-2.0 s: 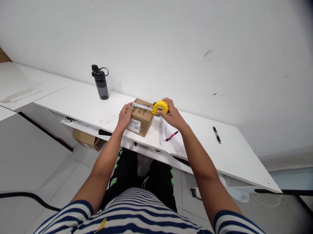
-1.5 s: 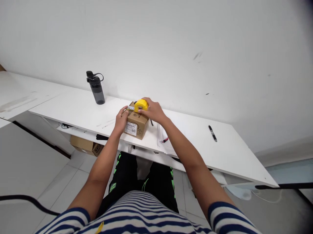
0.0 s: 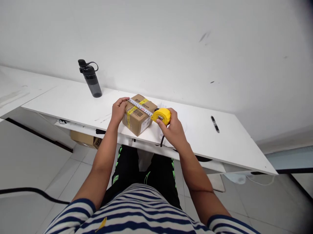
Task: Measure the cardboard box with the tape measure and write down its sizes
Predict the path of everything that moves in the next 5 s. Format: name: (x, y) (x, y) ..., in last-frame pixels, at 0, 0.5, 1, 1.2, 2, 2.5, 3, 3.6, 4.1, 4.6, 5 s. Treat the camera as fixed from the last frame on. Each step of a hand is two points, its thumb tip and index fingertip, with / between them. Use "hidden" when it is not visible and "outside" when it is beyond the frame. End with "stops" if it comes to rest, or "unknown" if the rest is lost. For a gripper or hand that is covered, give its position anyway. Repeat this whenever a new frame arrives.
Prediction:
small cardboard box with yellow tape: (139, 114) (139, 115) (137, 118) (135, 114) (132, 127) (133, 127) (131, 123) stops
yellow tape measure: (162, 116) (163, 116) (126, 92) (138, 86) (116, 109) (120, 110) (154, 110) (160, 113) (160, 113) (156, 122) (153, 124)
left hand: (126, 103)/(129, 99) (126, 104)/(129, 100) (124, 103)/(118, 97) (116, 108)/(114, 107) (119, 119)/(110, 110) (118, 120)/(115, 110) (115, 120)/(116, 111) stops
right hand: (158, 120)/(163, 110) (159, 121)/(167, 110) (126, 98)/(129, 91) (134, 91)/(140, 82) (117, 113)/(113, 101) (121, 115)/(116, 101) (154, 115)/(150, 106) (161, 118)/(158, 109) (161, 119)/(159, 109) (154, 127)/(156, 121) (150, 129)/(154, 126)

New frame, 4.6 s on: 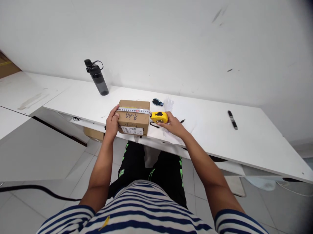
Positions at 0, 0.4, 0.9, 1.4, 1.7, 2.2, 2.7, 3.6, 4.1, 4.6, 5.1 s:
small cardboard box with yellow tape: (134, 118) (133, 117) (133, 117) (133, 117) (134, 122) (127, 109) stops
yellow tape measure: (159, 117) (157, 120) (157, 119) (149, 106) (123, 103) (143, 121) (170, 137) (186, 126) (185, 121) (182, 122) (178, 109)
red pen: (182, 122) (182, 122) (182, 122) (182, 122) (182, 122) (182, 122) (175, 121) (198, 145) (209, 105) (197, 109) (198, 111)
stack of white paper sheets: (179, 121) (179, 121) (179, 121) (179, 121) (179, 121) (179, 121) (183, 119) (189, 126) (191, 127) (183, 131) (182, 140)
left hand: (117, 114)/(118, 106) (117, 114)/(118, 106) (117, 114)/(118, 106) (118, 114)/(118, 106) (118, 114)/(118, 106) (127, 132)/(114, 116) (174, 145)/(174, 136) (192, 131)/(191, 127) (192, 124)/(187, 123) (185, 126)/(183, 125) (183, 109)/(179, 110)
right hand: (157, 123)/(160, 116) (153, 125)/(158, 122) (153, 125)/(157, 121) (150, 112)/(150, 101) (124, 108)/(124, 98) (141, 130)/(146, 114) (182, 121)/(179, 118) (185, 129)/(180, 132) (194, 98)/(191, 102) (190, 100)/(186, 104) (189, 103)/(185, 109)

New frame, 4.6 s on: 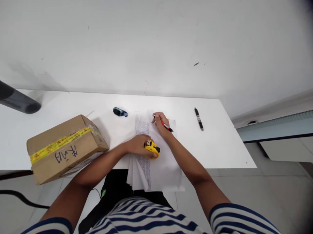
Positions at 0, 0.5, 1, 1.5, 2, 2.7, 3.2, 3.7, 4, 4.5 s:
yellow tape measure: (152, 148) (144, 130) (139, 122) (139, 122) (139, 122) (139, 122) (139, 123) (138, 147) (111, 198) (78, 218)
red pen: (165, 125) (167, 132) (160, 130) (161, 130) (161, 129) (162, 129) (162, 128) (160, 127) (149, 134) (143, 151)
stack of white paper sheets: (155, 154) (155, 163) stops
left hand: (155, 157)/(153, 151) (150, 131)/(147, 128) (143, 119)/(140, 118) (143, 120)/(141, 118) (144, 121)/(142, 119) (144, 120)/(142, 119) (146, 122)/(143, 120) (146, 155)/(140, 136) (109, 208)/(117, 187) outside/(78, 211)
right hand: (156, 114)/(153, 115) (156, 119)/(153, 124) (148, 126)/(149, 131) (149, 126)/(150, 132) (149, 126)/(151, 132) (151, 125)/(152, 132) (151, 124)/(152, 131) (156, 121)/(155, 116) (154, 126)/(145, 123) outside/(72, 199)

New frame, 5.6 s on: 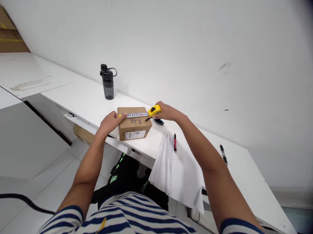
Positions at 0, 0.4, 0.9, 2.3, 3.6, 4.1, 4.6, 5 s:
yellow tape measure: (155, 110) (155, 110) (151, 111) (145, 129) (157, 105) (168, 93) (127, 101) (125, 105)
left hand: (127, 114)/(116, 120) (123, 114)/(116, 120) (117, 102)/(110, 106) (137, 108)/(132, 109) (125, 119)/(116, 114) (111, 122)/(109, 118) (124, 114)/(120, 107) (125, 115)/(114, 105)
right hand: (154, 117)/(156, 109) (155, 116)/(156, 108) (148, 117)/(151, 103) (142, 132)/(146, 121) (154, 109)/(162, 100) (167, 93)/(171, 84) (125, 101)/(127, 92) (122, 110)/(124, 98)

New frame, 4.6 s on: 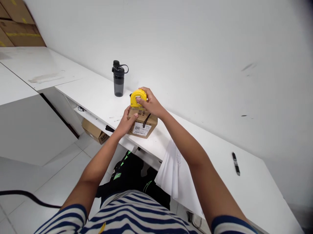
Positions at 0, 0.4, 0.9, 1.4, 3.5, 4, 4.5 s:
small cardboard box with yellow tape: (142, 121) (142, 124) (145, 118) (146, 118) (152, 116) (155, 114) (155, 114)
yellow tape measure: (138, 98) (135, 102) (167, 111) (168, 111) (165, 132) stops
red pen: (187, 147) (187, 147) (187, 147) (187, 147) (198, 130) (213, 141) (213, 141)
left hand: (135, 111)/(131, 104) (136, 113)/(125, 102) (134, 112)/(134, 104) (135, 111)/(133, 104) (131, 109)/(130, 101) stops
right hand: (137, 98)/(139, 89) (133, 106)/(136, 95) (165, 119)/(168, 110) (166, 117)/(170, 108) (192, 134)/(190, 133) (192, 135)/(193, 142) (191, 136)/(192, 143)

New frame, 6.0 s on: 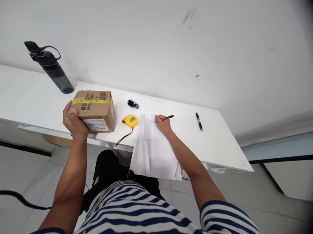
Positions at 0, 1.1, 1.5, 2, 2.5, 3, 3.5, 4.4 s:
small cardboard box with yellow tape: (92, 111) (94, 113) (93, 116) (94, 116) (99, 123) (99, 124) (98, 120) (99, 124)
yellow tape measure: (131, 121) (131, 121) (126, 122) (125, 122) (77, 96) (85, 103) (113, 99) (91, 105)
red pen: (166, 118) (130, 139) stops
left hand: (73, 112)/(71, 102) (77, 111)/(74, 103) (77, 112)/(73, 105) (78, 113)/(74, 105) (76, 112)/(82, 107) (79, 113)/(76, 103) (76, 111)/(80, 104) (80, 114)/(81, 105)
right hand: (156, 116)/(161, 122) (141, 117)/(144, 111) (129, 122)/(132, 117) (122, 125)/(128, 118) (73, 98)/(68, 86) (80, 107)/(74, 97) (110, 105)/(106, 94) (88, 109)/(84, 100)

